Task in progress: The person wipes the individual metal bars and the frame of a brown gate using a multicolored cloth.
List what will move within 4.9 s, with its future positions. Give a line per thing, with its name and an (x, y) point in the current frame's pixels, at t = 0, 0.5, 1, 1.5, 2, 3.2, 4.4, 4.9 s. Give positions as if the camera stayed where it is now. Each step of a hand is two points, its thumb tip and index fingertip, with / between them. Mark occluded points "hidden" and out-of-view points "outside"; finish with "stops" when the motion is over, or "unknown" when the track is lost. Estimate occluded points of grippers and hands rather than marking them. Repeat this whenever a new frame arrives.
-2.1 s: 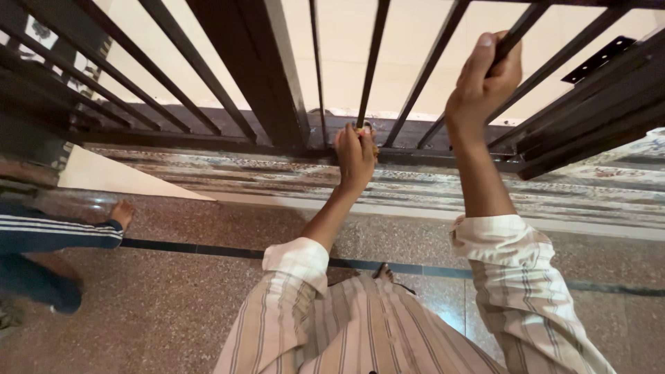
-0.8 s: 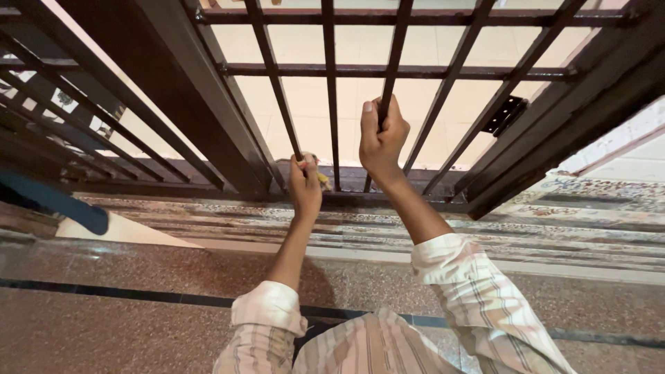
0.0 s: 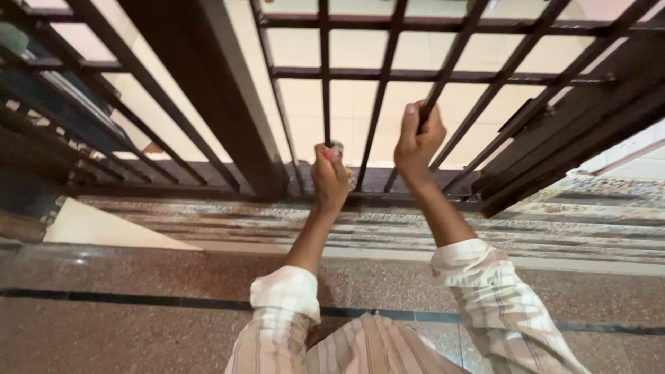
multicolored cloth: (334, 153) (342, 175) (329, 95) (334, 106) (334, 179) (359, 182) (363, 184) (360, 176)
left hand: (335, 150)/(337, 154) (339, 162)/(340, 162) (335, 89)/(333, 84) (325, 96)/(337, 102) (332, 172)/(326, 164) (356, 187)/(351, 171) (361, 169)/(362, 178) (365, 171)/(357, 156)
right hand: (412, 104)/(407, 121) (419, 103)/(414, 117) (413, 105)/(408, 115) (411, 106)/(408, 120) (411, 107)/(407, 121) (487, 126)/(487, 136) (471, 127)/(475, 153) (469, 124)/(476, 150)

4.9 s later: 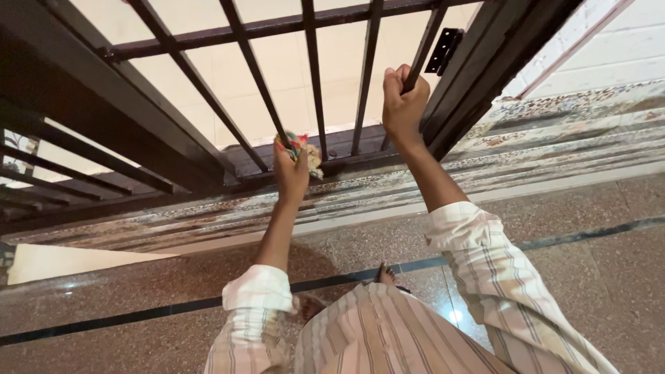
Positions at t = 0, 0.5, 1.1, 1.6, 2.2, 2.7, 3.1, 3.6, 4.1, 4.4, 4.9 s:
multicolored cloth: (300, 151) (283, 93) (306, 159) (289, 112) (302, 147) (299, 156) (287, 90) (304, 153) (336, 191) (329, 200) (330, 171)
left hand: (304, 145)/(292, 130) (268, 83)/(274, 70) (300, 157)/(291, 151) (271, 102)/(280, 92) (283, 137)/(293, 134) (280, 143)/(293, 129) (269, 83)/(274, 63) (293, 149)/(296, 136) (306, 207)/(320, 192) (288, 212)/(301, 196) (296, 184)/(308, 171)
right hand: (389, 71)/(401, 96) (392, 69)/(406, 96) (393, 72)/(404, 99) (391, 75)/(400, 102) (394, 78)/(398, 104) (395, 76)/(403, 102) (394, 76)/(398, 103) (370, 166)/(391, 146) (354, 197)/(338, 189) (371, 196)/(354, 191) (357, 170)/(361, 149)

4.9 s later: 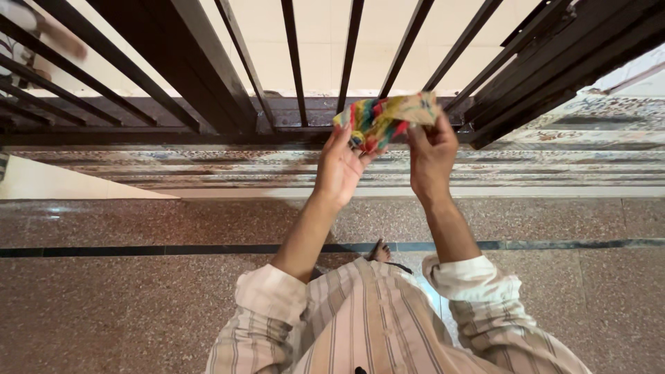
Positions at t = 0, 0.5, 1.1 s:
multicolored cloth: (387, 119) (399, 35) (453, 5)
left hand: (351, 126)/(361, 115) (373, 76)/(387, 55) (407, 50)/(426, 13)
right hand: (414, 125)/(423, 102) outside (488, 17)/outside

